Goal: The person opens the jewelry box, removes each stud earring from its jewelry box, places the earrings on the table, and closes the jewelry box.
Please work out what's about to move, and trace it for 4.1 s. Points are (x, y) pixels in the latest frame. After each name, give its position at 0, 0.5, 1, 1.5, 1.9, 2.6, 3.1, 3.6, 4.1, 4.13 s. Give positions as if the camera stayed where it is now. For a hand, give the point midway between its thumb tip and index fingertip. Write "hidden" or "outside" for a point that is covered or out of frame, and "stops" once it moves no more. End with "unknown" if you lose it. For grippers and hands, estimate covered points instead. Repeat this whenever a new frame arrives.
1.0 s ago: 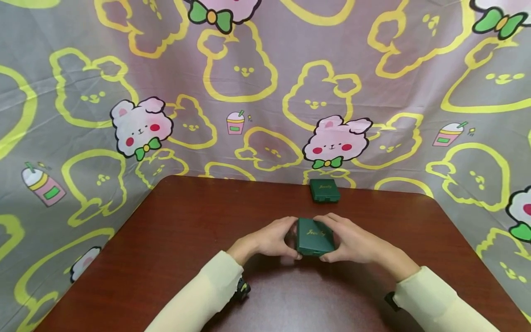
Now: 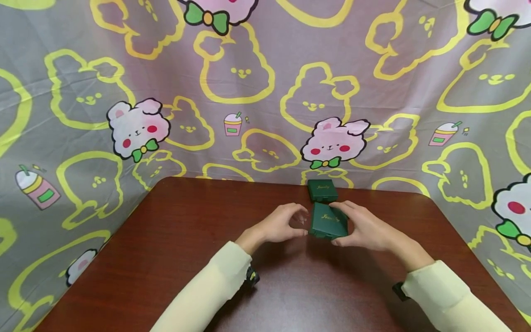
green jewelry box: (329, 221) (340, 212) (354, 209) (363, 215) (373, 210) stops
green jewelry box base: (323, 197) (323, 197) (323, 197) (323, 197) (323, 197) (322, 199) (316, 200) (309, 204) stops
green jewelry box lid: (322, 188) (322, 188) (322, 188) (322, 188) (322, 188) (321, 188) (316, 189) (310, 193) stops
left hand: (308, 224) (296, 212) (295, 201) (297, 194) (303, 194) (309, 195) (307, 198) (299, 201) stops
right hand: (330, 223) (345, 215) (356, 212) (357, 206) (345, 192) (331, 196) (327, 198) (322, 202) (319, 205) (319, 206)

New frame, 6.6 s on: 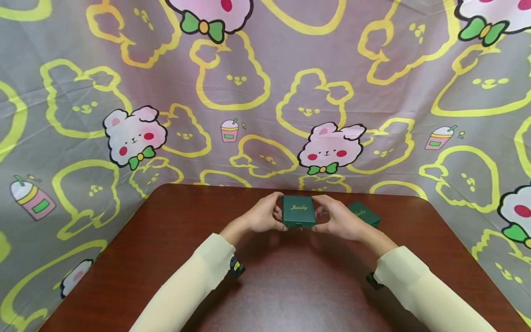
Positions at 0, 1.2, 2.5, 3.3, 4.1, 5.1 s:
green jewelry box base: (299, 223) (299, 265) (293, 270) stops
green jewelry box lid: (299, 208) (298, 248) stops
left hand: (286, 211) (285, 252) stops
right hand: (311, 213) (311, 253) (296, 256) stops

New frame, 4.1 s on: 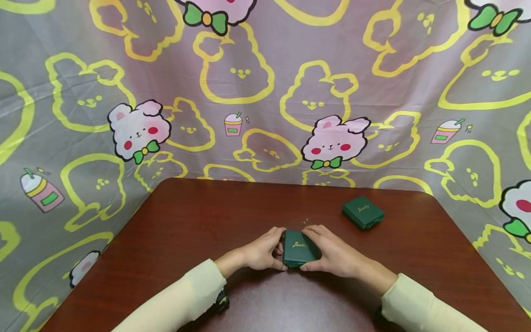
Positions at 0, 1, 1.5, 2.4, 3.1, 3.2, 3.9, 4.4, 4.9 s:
green jewelry box lid: (300, 245) (300, 244) (300, 246) (303, 244) (307, 237) (309, 234) (325, 221) (333, 222) (333, 225)
right hand: (300, 249) (301, 248) (300, 250) (301, 248) (307, 240) (309, 237) (327, 225) (335, 225) (335, 228)

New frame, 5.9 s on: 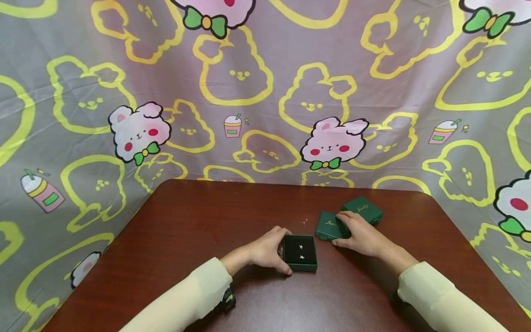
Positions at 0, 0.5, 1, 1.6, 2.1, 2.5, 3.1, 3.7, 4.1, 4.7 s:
right hand: (335, 228) (335, 226) (338, 224) (332, 234) (320, 245) (311, 246) (302, 250) stops

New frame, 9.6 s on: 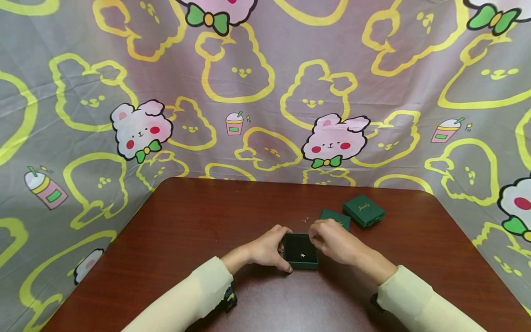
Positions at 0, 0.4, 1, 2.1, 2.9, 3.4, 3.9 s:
silver star stud earring: (312, 241) (315, 239) (315, 235) (307, 219) (300, 216) stops
right hand: (310, 242) (314, 239) (316, 236) (310, 220) (305, 216) (311, 216) (313, 224)

